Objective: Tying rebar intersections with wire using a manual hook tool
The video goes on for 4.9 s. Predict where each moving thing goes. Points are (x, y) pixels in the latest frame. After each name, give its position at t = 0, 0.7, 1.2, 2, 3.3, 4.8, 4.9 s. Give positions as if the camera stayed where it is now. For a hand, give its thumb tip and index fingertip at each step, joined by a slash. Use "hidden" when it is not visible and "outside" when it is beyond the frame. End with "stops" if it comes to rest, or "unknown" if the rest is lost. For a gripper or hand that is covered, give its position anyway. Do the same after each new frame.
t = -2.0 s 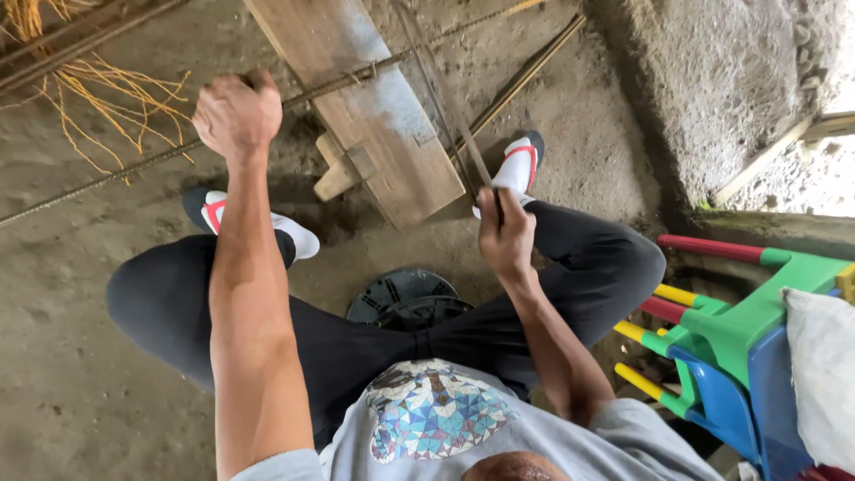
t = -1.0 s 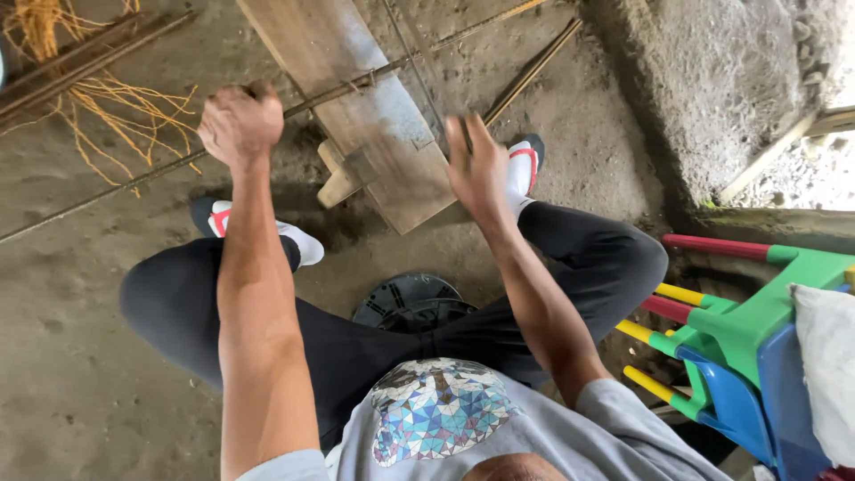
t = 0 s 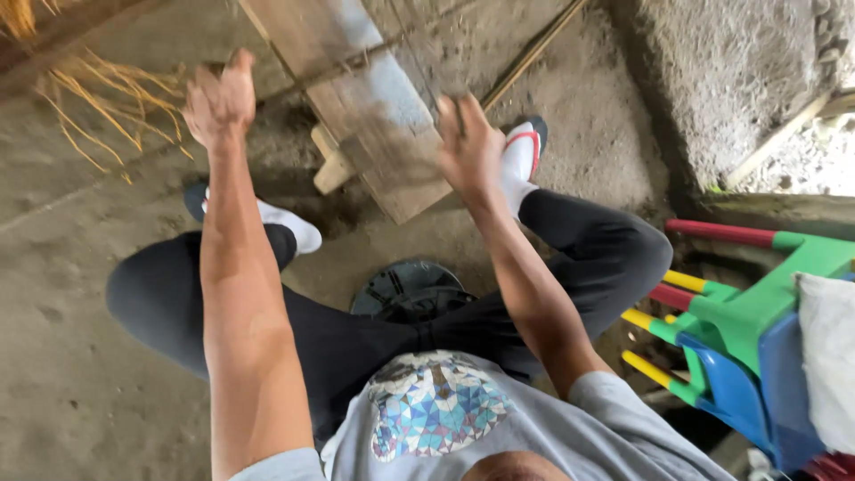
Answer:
metal hacksaw: (422, 51) (419, 28) (439, 55) (418, 11) (411, 13) (440, 96) (433, 76)
left hand: (238, 53)/(222, 74) (237, 63)/(241, 80) (241, 68)/(248, 85) (239, 66)/(242, 78) (234, 63)/(238, 72) (230, 64)/(245, 87) (229, 63)/(245, 89)
right hand: (449, 109)/(449, 119) (440, 74)/(435, 77) (455, 123)/(454, 133) (433, 71)/(436, 78) (437, 75)/(434, 76) (474, 168)/(479, 184) (460, 135)/(461, 146)

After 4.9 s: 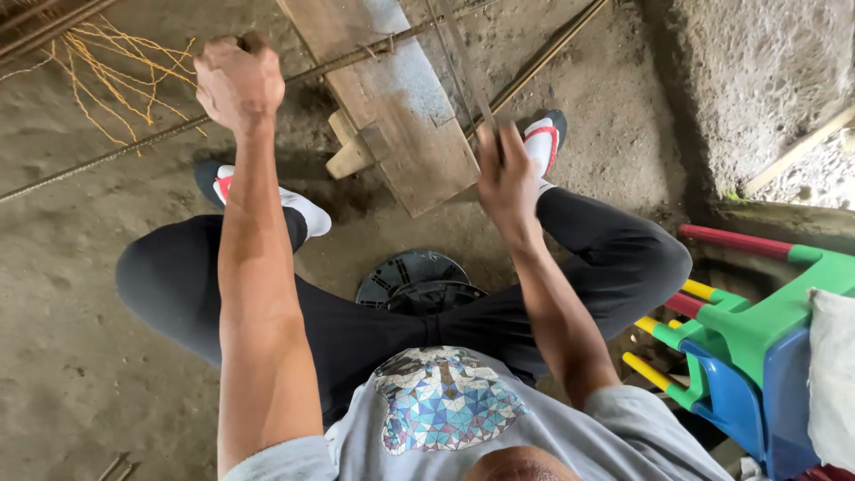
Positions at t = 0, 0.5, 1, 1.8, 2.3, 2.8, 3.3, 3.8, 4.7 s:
metal hacksaw: (461, 67) (469, 92) (459, 70) (468, 78) (471, 93) (456, 62) (452, 26) (459, 52) (457, 54)
right hand: (484, 131)/(484, 143) (497, 171)/(500, 187) (485, 143)/(482, 153) (493, 152)/(499, 174) (498, 169)/(504, 190) (481, 126)/(479, 135) (465, 71)/(460, 82) (477, 98)/(479, 113) (482, 127)/(485, 148)

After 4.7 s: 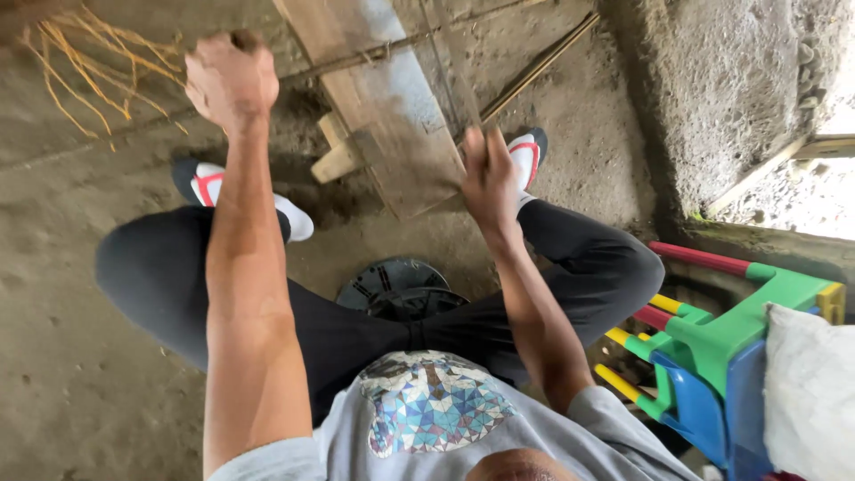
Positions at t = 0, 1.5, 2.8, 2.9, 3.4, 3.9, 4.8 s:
metal hacksaw: (452, 64) (460, 84) (462, 62) (451, 32) (461, 76) (467, 101) (450, 34)
right hand: (473, 136)/(475, 156) (478, 142)/(478, 163) (472, 109)/(466, 113) (464, 64)/(454, 68) (478, 134)/(479, 153) (491, 175)/(485, 185) (459, 57)/(451, 67)

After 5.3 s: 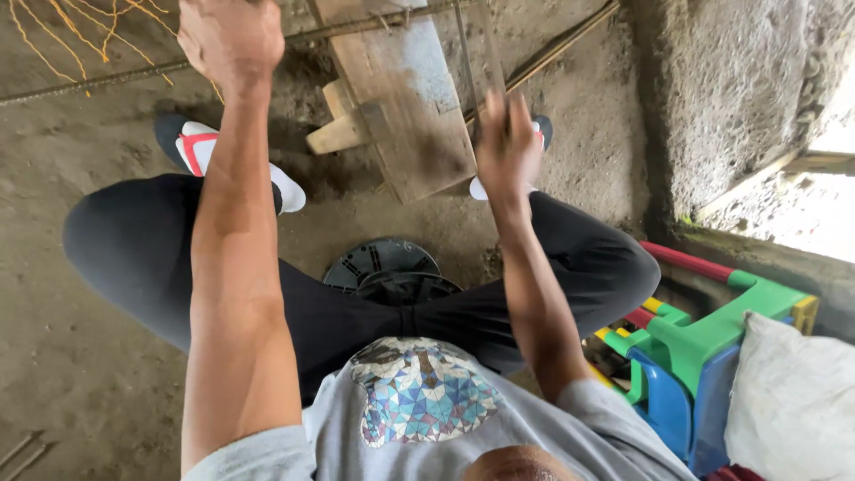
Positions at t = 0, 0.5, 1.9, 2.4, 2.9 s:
metal hacksaw: (481, 56) (482, 79) (482, 38) (482, 55) (483, 76)
left hand: (257, 2)/outside outside/(244, 7) (258, 1)/outside outside/(252, 13) outside/(248, 14)
right hand: (491, 107)/(485, 104) (500, 161)/(495, 172) (492, 77)/(485, 98) (496, 126)/(488, 139) (501, 163)/(495, 172)

